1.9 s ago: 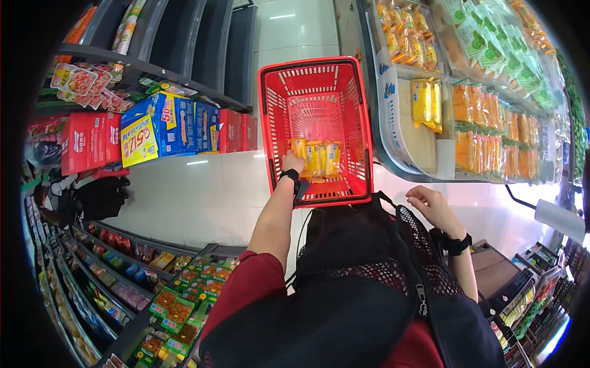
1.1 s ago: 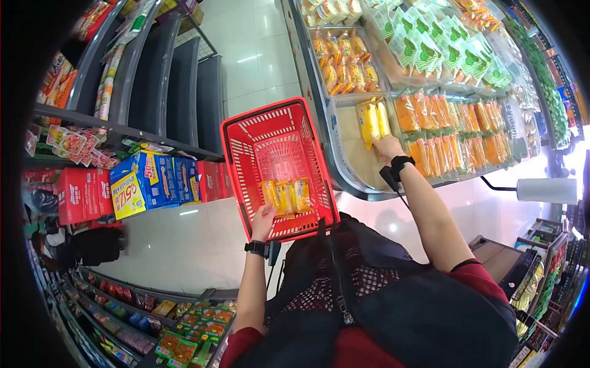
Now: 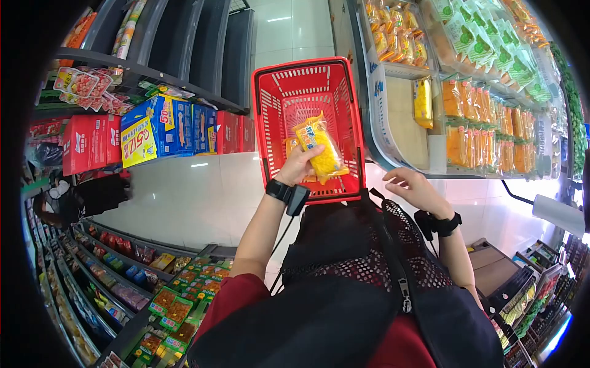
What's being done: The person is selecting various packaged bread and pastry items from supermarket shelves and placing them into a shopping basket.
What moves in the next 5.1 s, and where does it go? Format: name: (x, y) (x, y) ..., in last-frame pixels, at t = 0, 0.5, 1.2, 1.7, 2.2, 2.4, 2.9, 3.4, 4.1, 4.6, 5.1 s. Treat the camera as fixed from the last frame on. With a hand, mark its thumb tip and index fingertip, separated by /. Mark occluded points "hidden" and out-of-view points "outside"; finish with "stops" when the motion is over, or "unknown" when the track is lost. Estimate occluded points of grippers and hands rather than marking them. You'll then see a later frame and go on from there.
yellow bread packet: (319, 147) (314, 153) (313, 154) (313, 154) (313, 154) (313, 154) (313, 154) (313, 154) (320, 154) (356, 152) (420, 91)
yellow bread packet: (423, 102) (423, 102) (423, 102) (418, 95) (353, 144) (319, 153) (297, 156) (298, 151) (302, 155) stops
left hand: (320, 145)/(326, 139) (321, 156)/(317, 151) (302, 156)/(298, 151) (306, 165)/(305, 161) (344, 144)/(357, 133) (314, 145)/(319, 139) (302, 159)/(298, 155) (312, 166)/(305, 163) (322, 170)/(319, 170) (345, 182)/(339, 181) (313, 177)/(309, 165)
right hand: (389, 186)/(388, 180) (408, 192)/(407, 187) (420, 111)/(417, 115) (418, 111)/(412, 112) (387, 167)/(382, 173) (387, 169)/(382, 170) (409, 189)/(405, 187) (416, 193)/(411, 191) (419, 194)/(415, 193) (376, 140)/(357, 149) (416, 93)/(422, 85)

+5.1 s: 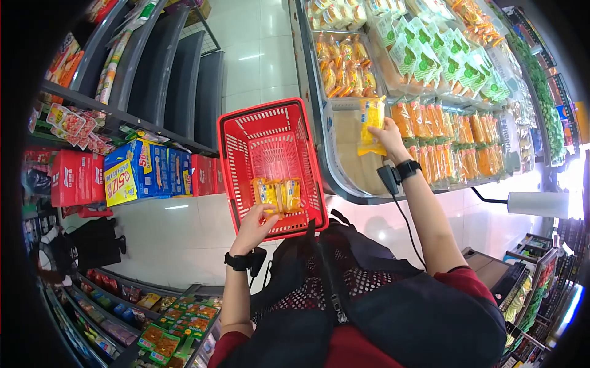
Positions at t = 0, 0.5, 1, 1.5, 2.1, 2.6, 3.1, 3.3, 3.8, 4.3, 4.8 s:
yellow bread packet: (267, 196) (267, 196) (267, 196) (267, 196) (267, 196) (264, 204) (301, 197) (312, 190) (363, 129) (362, 135) (359, 132)
left hand: (276, 219)/(272, 209) (268, 232)/(266, 226) (268, 227)/(264, 222) (271, 209)/(262, 207) (278, 206)/(267, 205) (273, 208)/(271, 197) (300, 209)/(296, 189) (306, 205)/(302, 184) (267, 214)/(256, 196) (264, 224)/(255, 212) (265, 207)/(262, 205)
right hand: (367, 129)/(374, 120) (371, 133)/(383, 119) (365, 144)/(366, 139) (375, 177)/(375, 169) (385, 210)/(385, 203) (329, 200)/(326, 189) (305, 204)/(303, 188) (314, 199)/(314, 183) (359, 126)/(373, 119) (359, 132)/(371, 120) (372, 191)/(373, 186)

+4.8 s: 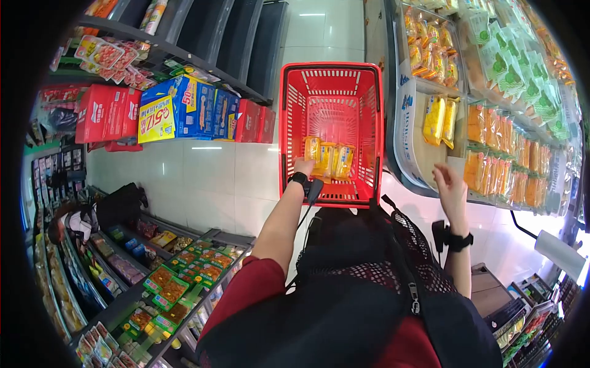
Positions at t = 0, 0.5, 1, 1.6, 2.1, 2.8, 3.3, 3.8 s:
yellow bread packet: (312, 152) (314, 150) (317, 146) (356, 141) (417, 139) (425, 101) stops
left hand: (313, 160)/(309, 158) (323, 163)/(304, 162) (330, 158)/(307, 157) (334, 159)/(357, 154) (377, 158)/(385, 156) (329, 179)/(329, 167) (330, 180)/(328, 169) (326, 183)/(323, 173)
right hand: (437, 170)/(438, 165) (435, 204)/(436, 200) (432, 203)/(433, 200) (383, 167)/(384, 155) (409, 146)/(404, 137) (416, 99)/(430, 99) (430, 122)/(448, 110) (427, 118)/(426, 116)

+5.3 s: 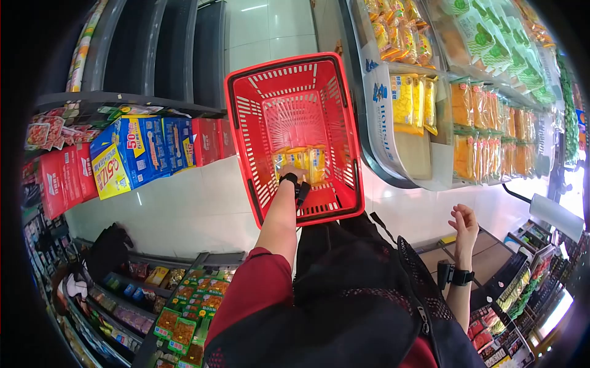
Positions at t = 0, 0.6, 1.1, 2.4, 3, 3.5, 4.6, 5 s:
yellow bread packet: (299, 163) (305, 163) (290, 178) (418, 98) (395, 99) (401, 105) stops
yellow bread packet: (308, 165) (308, 165) (308, 165) (308, 165) (308, 165) (308, 165) (312, 164) (346, 164)
left hand: (307, 174)/(287, 166) (309, 168)/(310, 172) (298, 189)/(296, 171) (284, 185)/(285, 175) (282, 196)/(284, 188) (296, 170)/(294, 169) (313, 165)/(308, 165) (332, 172)/(333, 156)
right hand: (458, 212)/(457, 206) (445, 212)/(442, 207) (373, 189)/(371, 173) (415, 118)/(430, 104) (391, 108)/(398, 97) (419, 198)/(411, 189) (405, 211)/(399, 204) (374, 183)/(372, 157)

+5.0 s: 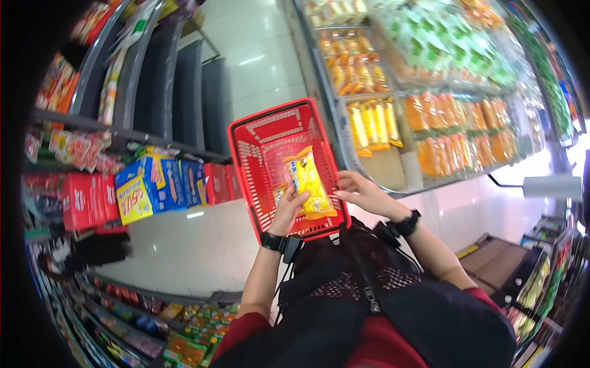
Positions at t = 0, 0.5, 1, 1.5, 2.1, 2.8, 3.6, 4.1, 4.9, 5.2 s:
yellow bread packet: (310, 184) (399, 145) (387, 159) (390, 168) stops
yellow bread packet: (302, 200) (302, 200) (302, 200) (302, 200) (302, 200) (301, 199) (331, 196) (380, 164) stops
left hand: (304, 193)/(305, 182) (313, 186)/(312, 176) (277, 207)/(278, 203) (276, 205)/(274, 203) (305, 205)/(289, 200) (305, 206)/(295, 203) (322, 205)/(321, 190) (286, 210)/(287, 202) (277, 216)/(279, 210) (277, 216)/(278, 211)
right hand: (332, 193)/(330, 176) (388, 144)/(398, 132) (384, 155)/(392, 148) (392, 181)/(398, 175) (411, 228)/(412, 223) (400, 221)/(401, 215) (331, 200)/(333, 181) (375, 159)/(387, 141) (376, 161)/(383, 151) (368, 152)/(378, 141)

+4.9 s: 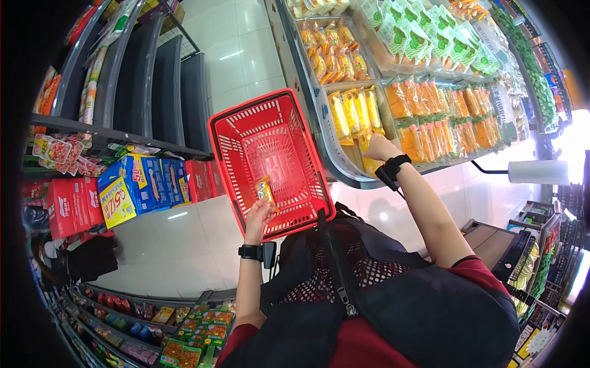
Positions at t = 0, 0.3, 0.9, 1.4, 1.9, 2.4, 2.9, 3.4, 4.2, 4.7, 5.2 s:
yellow bread packet: (265, 193) (265, 193) (265, 193) (265, 193) (265, 193) (265, 193) (266, 194) (276, 191) (320, 155) (375, 120) (369, 139)
left hand: (265, 205)/(267, 199) (265, 206)/(266, 201) (267, 205)/(268, 201) (266, 207)/(267, 203) (268, 202)/(269, 199) (273, 204)/(262, 203) (277, 194)/(263, 195) (281, 197)/(267, 200) (325, 170)/(324, 157) (291, 169)/(287, 158) (265, 206)/(265, 202)
right hand: (367, 150)/(375, 140) (360, 140)/(370, 130) (354, 141)/(357, 135) (364, 141)/(367, 132) (370, 151)/(369, 148) (389, 178)/(387, 168) (403, 218)/(402, 209) (393, 217)/(393, 208) (336, 170)/(335, 153) (366, 124)/(382, 109) (359, 139)/(366, 124)

